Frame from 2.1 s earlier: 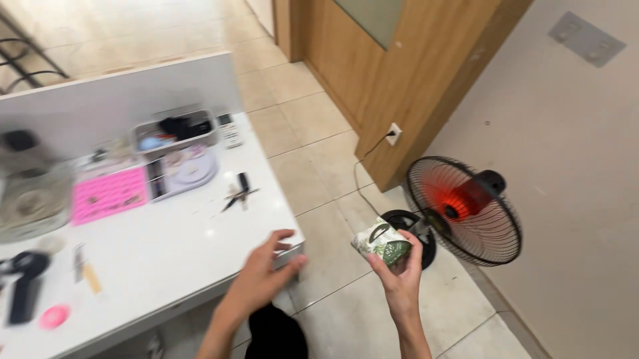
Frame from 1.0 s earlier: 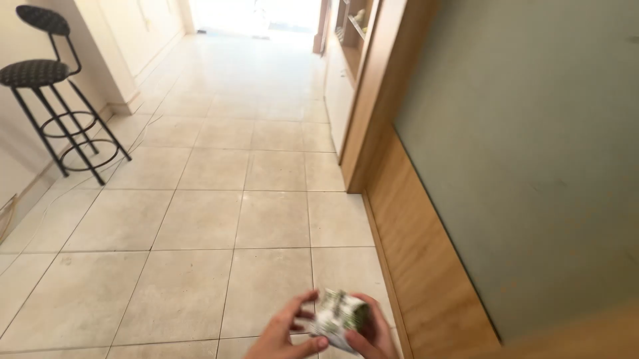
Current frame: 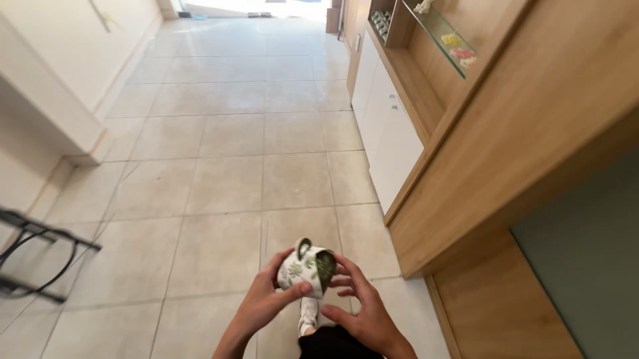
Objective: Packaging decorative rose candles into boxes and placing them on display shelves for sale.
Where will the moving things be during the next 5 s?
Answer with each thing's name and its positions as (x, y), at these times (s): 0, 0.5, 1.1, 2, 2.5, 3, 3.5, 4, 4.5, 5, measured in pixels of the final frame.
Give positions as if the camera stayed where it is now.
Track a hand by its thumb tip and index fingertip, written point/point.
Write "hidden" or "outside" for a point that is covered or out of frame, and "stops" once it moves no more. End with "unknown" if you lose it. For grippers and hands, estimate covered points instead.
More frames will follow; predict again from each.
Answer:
green and white leaf-print gift box: (306, 269) (267, 148) outside outside outside hidden hidden hidden hidden hidden
left hand: (310, 289)/(300, 250) (262, 161)/(254, 147) (342, 6)/outside outside outside unknown
right hand: (321, 311)/(334, 255) (286, 154)/(290, 125) (368, 102)/(379, 97) unknown

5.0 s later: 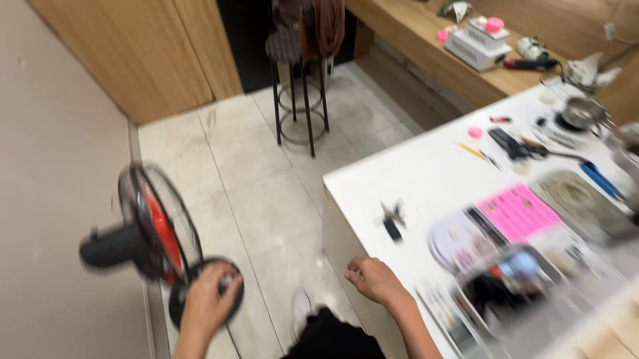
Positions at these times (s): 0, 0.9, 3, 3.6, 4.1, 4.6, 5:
white rose candle: hidden outside outside outside outside (399, 44) (386, 57)
right hand: (349, 272)/(353, 270) (331, 134)/(343, 137) (368, 103)/(381, 112) (362, 100)/(375, 109) (362, 112)/(373, 122) (371, 87)/(377, 95) (374, 71)/(383, 76)

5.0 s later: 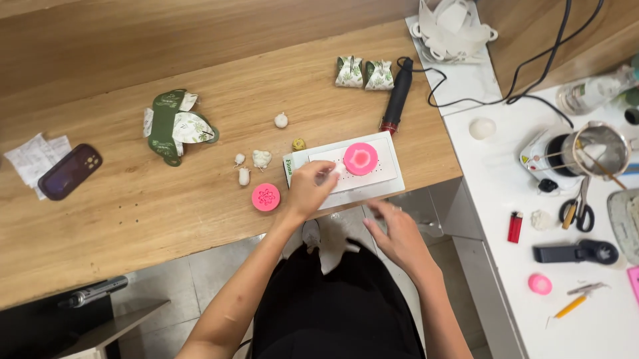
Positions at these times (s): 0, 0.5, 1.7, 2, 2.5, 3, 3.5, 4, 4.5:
white rose candle: (332, 173) (330, 180) (302, 150) (302, 150) (302, 150) (302, 150) (302, 150) (312, 189) (315, 182)
wooden-handled awl: (571, 212) (571, 212) (571, 212) (571, 212) (571, 212) (525, 215) (484, 217) (340, 201) (329, 185)
left hand: (336, 178)/(334, 165) (320, 175)/(326, 169) (351, 201)/(352, 190) (353, 186)/(362, 176) (363, 204)/(365, 194) (353, 204)/(352, 194) (306, 187)/(298, 173) (313, 201)/(311, 177) (315, 195)/(311, 172)
right hand: (365, 222)/(371, 206) (339, 182)/(337, 175) (429, 212)/(394, 205) (510, 252)/(502, 255) (539, 208)/(540, 209) (504, 178)/(513, 167) (459, 215)/(468, 206) (348, 182)/(349, 183) (346, 175)/(348, 177)

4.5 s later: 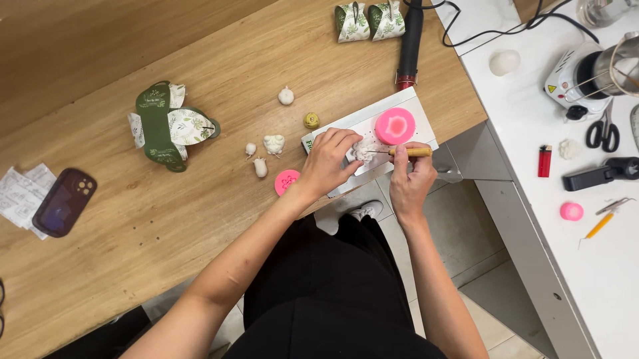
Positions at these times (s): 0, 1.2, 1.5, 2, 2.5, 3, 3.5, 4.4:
wooden-handled awl: (409, 152) (390, 147) (389, 147) (392, 146) (385, 144) (382, 145) (385, 142) (399, 150)
left hand: (361, 165)/(361, 139) (363, 170)/(362, 127) (360, 176)/(364, 135) (363, 176)/(364, 133) (363, 175)/(362, 133) (366, 168)/(368, 137) (365, 164)/(370, 134) (376, 165)/(386, 139)
right hand: (400, 147)/(401, 150) (379, 146)/(383, 147) (378, 147)/(383, 147) (380, 146)/(384, 147) (372, 145)/(378, 143) (371, 145)/(375, 143) (373, 142)/(380, 139) (387, 151)/(395, 146)

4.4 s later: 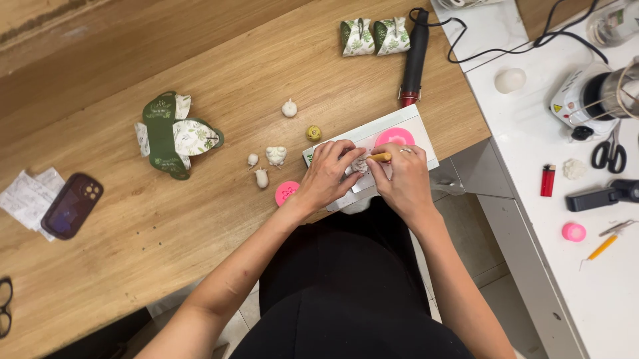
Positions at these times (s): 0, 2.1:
wooden-handled awl: (379, 158) (547, 69)
right hand: (368, 162)/(375, 155) outside

